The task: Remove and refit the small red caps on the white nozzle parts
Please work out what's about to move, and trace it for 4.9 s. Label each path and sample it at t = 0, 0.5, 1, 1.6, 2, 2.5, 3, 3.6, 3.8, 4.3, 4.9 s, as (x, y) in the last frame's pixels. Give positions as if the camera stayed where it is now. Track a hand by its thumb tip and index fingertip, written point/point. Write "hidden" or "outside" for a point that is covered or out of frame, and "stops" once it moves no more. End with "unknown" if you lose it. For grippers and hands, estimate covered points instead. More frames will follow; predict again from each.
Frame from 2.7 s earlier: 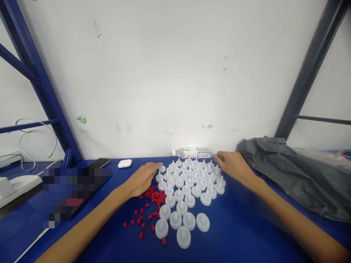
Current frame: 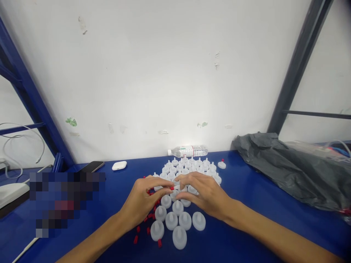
white plastic nozzle: (183, 187) (179, 192) (199, 159) (226, 173) (227, 176) stops
white plastic nozzle: hidden hidden hidden hidden (214, 166) (202, 157) (180, 185) (180, 184) (178, 185) (176, 190) (214, 151)
small red cap: (172, 188) (172, 194) (195, 158) hidden hidden hidden (229, 170) stops
small red cap: (146, 178) (146, 178) (146, 178) (146, 178) (145, 177) (155, 180) (171, 184) (169, 184) (169, 184) (168, 193) (208, 151)
left hand: (172, 189)/(175, 189) (165, 192)/(175, 194) (155, 173)/(157, 173) (143, 170)/(145, 173) (146, 174)/(147, 175) (147, 170)/(146, 172) (169, 184)/(173, 183) (168, 185)/(173, 182) (167, 187)/(171, 187) (166, 193)/(166, 204) (149, 170)/(150, 169)
right hand: (178, 199)/(180, 190) (178, 202)/(182, 200) (197, 161)/(193, 158) (220, 164)/(223, 165) (214, 165)/(213, 165) (200, 159)/(198, 156) (177, 193)/(179, 180) (180, 195)/(175, 180) (181, 196)/(174, 181) (179, 202)/(173, 192) (208, 153)/(208, 152)

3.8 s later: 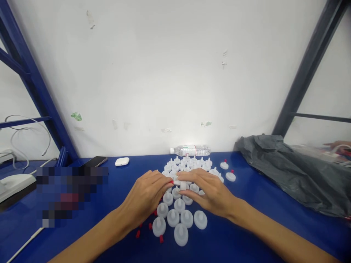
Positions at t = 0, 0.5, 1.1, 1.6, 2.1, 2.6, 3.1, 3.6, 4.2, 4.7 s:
white plastic nozzle: (182, 183) (179, 188) (217, 151) (221, 168) stops
white plastic nozzle: (157, 175) (157, 175) (157, 175) (156, 177) (174, 177) (186, 174) (185, 179) (185, 179) (185, 184) (182, 190)
small red cap: (172, 182) (171, 190) (211, 150) (214, 154) (218, 158) (223, 164) stops
small red cap: hidden hidden hidden hidden hidden hidden (148, 176) (163, 170) (175, 185) (173, 190)
left hand: (170, 185)/(174, 185) (169, 191)/(168, 201) (151, 167)/(152, 166) (156, 173)/(158, 173) (167, 178)/(169, 176) (157, 170)/(160, 170) (150, 174)/(151, 176) (163, 169)/(165, 171) (174, 185)/(176, 184) (174, 190)/(174, 190)
right hand: (183, 194)/(178, 179) (182, 199)/(176, 189) (211, 153)/(211, 151) (222, 165)/(224, 165) (188, 175)/(186, 157) (184, 182)/(181, 169) (183, 186)/(177, 173) (182, 188)/(177, 174) (181, 192)/(176, 178) (180, 199)/(175, 183)

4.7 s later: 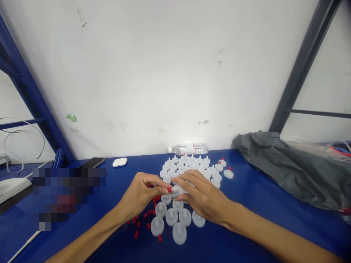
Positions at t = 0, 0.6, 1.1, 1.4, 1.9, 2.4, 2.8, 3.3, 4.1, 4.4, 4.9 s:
white plastic nozzle: (178, 190) (207, 154) (237, 164) (234, 168) stops
white plastic nozzle: hidden hidden (213, 171) (213, 171) (214, 170) (191, 174) (182, 185) (182, 185) (177, 189) (199, 159) (215, 159)
small red cap: (169, 190) (199, 154) (232, 158) (232, 159) (234, 160) (235, 163) stops
small red cap: hidden hidden hidden (147, 179) (151, 172) (164, 177) (167, 180) (172, 184) (172, 188) (193, 156) (214, 153)
left hand: (172, 190)/(172, 190) (151, 170)/(152, 171) (148, 176)/(145, 180) (149, 178)/(146, 181) (152, 170)/(151, 170) (162, 178)/(164, 177) (171, 190)/(176, 188) (172, 188)/(176, 183) (172, 188)/(172, 198) (157, 171)/(160, 171) (144, 169)/(144, 173)
right hand: (178, 198)/(172, 183) (201, 155)/(199, 152) (234, 161)/(234, 161) (230, 159)/(235, 164) (214, 165)/(215, 167) (188, 176)/(185, 172) (179, 197)/(177, 181) (179, 196)/(177, 182) (176, 201)/(176, 192) (197, 160)/(193, 156) (214, 153)/(215, 155)

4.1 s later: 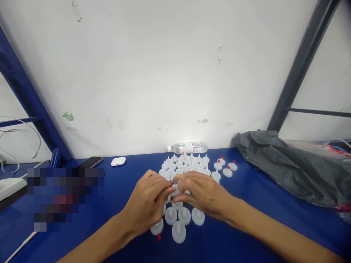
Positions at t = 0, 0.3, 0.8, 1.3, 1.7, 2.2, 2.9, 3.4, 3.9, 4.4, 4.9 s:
white plastic nozzle: (177, 188) (199, 157) (215, 157) (214, 160) stops
white plastic nozzle: hidden hidden (206, 160) (206, 160) (206, 161) (178, 177) (177, 179) (173, 180) (212, 151) (208, 156) (212, 153)
small red cap: (171, 187) (193, 155) (213, 151) (214, 152) (214, 154) stops
small red cap: hidden hidden (140, 182) (140, 181) (143, 170) (166, 177) (169, 180) (192, 158) (208, 144) (206, 150) (210, 148)
left hand: (172, 188)/(171, 197) (156, 170)/(159, 170) (144, 168)/(143, 172) (142, 182)/(139, 183) (144, 171)/(144, 174) (164, 179)/(167, 178) (166, 182)/(170, 183) (166, 182)/(166, 190) (155, 172)/(157, 175) (155, 176)/(155, 180) (155, 176)/(155, 180)
right hand: (176, 200)/(176, 191) (196, 158)/(193, 155) (214, 152)/(214, 154) (213, 154)/(213, 155) (205, 155)/(205, 159) (185, 179)/(176, 174) (184, 187)/(180, 190) (181, 188)/(175, 189) (211, 150)/(205, 146) (215, 158)/(204, 152) (217, 156)/(208, 150)

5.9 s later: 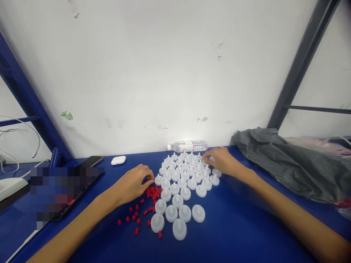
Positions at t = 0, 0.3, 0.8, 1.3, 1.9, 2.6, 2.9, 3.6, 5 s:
white plastic nozzle: (206, 164) (206, 154) (180, 176) (180, 182) (177, 181) (178, 181) (195, 156) (210, 164) hidden
small red cap: (152, 182) (152, 177) (161, 179) (172, 180) (171, 181) (184, 159) (188, 152) hidden hidden
left hand: (153, 180)/(153, 183) (151, 177)/(152, 179) (165, 181)/(172, 176) (168, 184)/(174, 180) (167, 184)/(170, 190) (170, 182)/(171, 191) (153, 168)/(154, 172) (153, 178)/(149, 184) (152, 174)/(150, 179)
right hand: (205, 160)/(204, 161) (207, 151)/(200, 145) (180, 182)/(175, 171) (178, 195)/(172, 175) (183, 189)/(172, 183) (189, 184)/(172, 186) (202, 163)/(187, 158) (211, 158)/(205, 157) (205, 166)/(206, 168)

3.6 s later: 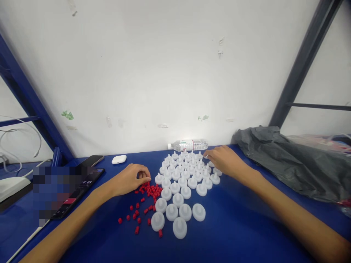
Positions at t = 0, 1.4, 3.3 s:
white plastic nozzle: (211, 163) hidden (196, 157)
left hand: (154, 177)/(149, 183) (153, 173)/(151, 178) (172, 198)/(178, 198)
right hand: (212, 157)/(206, 156) (206, 165)/(206, 167) unknown

